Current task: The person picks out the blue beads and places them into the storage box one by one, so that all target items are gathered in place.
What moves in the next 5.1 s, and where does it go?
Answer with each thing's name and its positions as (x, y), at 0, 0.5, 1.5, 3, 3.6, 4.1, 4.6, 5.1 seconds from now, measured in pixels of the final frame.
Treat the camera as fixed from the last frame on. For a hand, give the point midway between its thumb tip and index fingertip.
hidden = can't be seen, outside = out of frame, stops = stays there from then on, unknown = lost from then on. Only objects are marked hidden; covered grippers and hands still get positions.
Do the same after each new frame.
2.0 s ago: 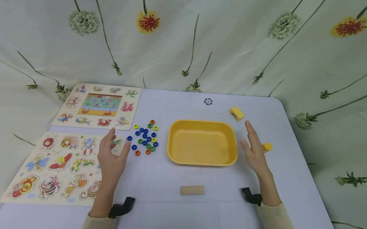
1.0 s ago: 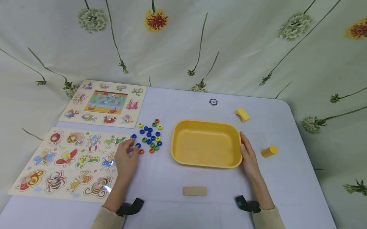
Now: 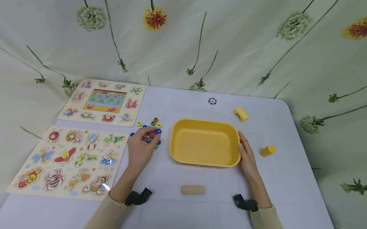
blue bead: (158, 131) (223, 142) (222, 147) stops
blue bead: (132, 134) (132, 134) (132, 134) (140, 129) (214, 137) (218, 144) stops
left hand: (152, 131) (217, 142) (184, 135) (136, 130) (207, 138) (211, 143) (145, 120) (134, 126)

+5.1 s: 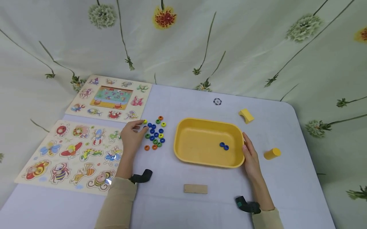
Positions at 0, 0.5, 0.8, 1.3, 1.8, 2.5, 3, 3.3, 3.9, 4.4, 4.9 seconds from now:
blue bead: (145, 127) (145, 127) (168, 119) (215, 138) (217, 142) stops
blue bead: (150, 125) (150, 125) (150, 125) (150, 125) (150, 125) (150, 125) (149, 125) (148, 125) (200, 120) (213, 138) (213, 139)
left hand: (139, 123) (138, 125) (162, 118) (209, 139) (206, 134) (145, 121) (145, 122) (144, 123) (194, 121) (207, 137) (200, 129)

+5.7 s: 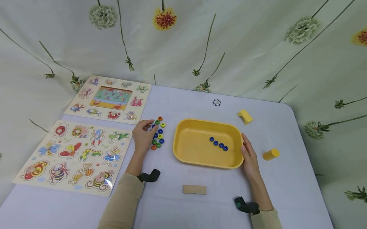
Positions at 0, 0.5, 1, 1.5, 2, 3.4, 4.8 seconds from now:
blue bead: (154, 127) (154, 126) (194, 122) (208, 136) (209, 140) stops
blue bead: (152, 132) (152, 132) (152, 132) (152, 132) (152, 132) (151, 132) (210, 143)
left hand: (149, 123) (149, 124) (188, 121) (201, 136) (204, 137) (146, 129) (206, 143)

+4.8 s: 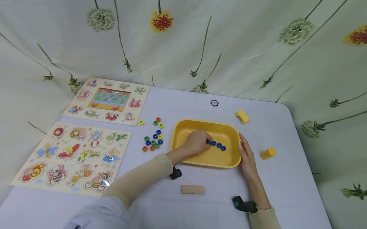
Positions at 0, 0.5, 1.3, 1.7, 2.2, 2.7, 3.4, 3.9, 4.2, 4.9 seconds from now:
blue bead: (155, 136) (155, 136) (155, 136) (155, 136) (158, 129) (202, 135) (200, 139) stops
left hand: (204, 143) (198, 140) (152, 133) (151, 135) (155, 128) (197, 135) (183, 130) (151, 126) (152, 128) (157, 126)

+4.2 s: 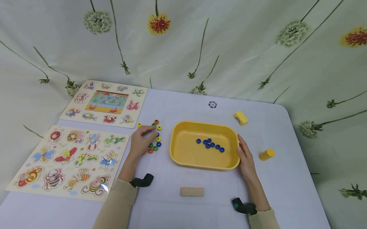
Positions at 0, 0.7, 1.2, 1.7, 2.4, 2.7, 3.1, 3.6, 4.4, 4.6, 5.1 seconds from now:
blue bead: (158, 134) (158, 129) (201, 138) (202, 143) stops
blue bead: (146, 146) (146, 146) (146, 146) (146, 146) (146, 146) (145, 145) (145, 145) (144, 143) (197, 142) stops
left hand: (150, 130) (155, 128) (196, 140) (196, 142) (140, 136) (138, 140) (141, 143) (141, 141) (191, 143) (194, 143) (161, 137)

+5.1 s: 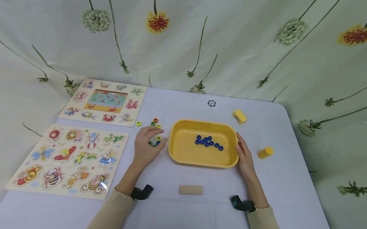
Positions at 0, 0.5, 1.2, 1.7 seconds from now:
blue bead: (158, 143) (159, 143) (158, 143) (184, 132)
left hand: (160, 136) (152, 140) (153, 143) (177, 133)

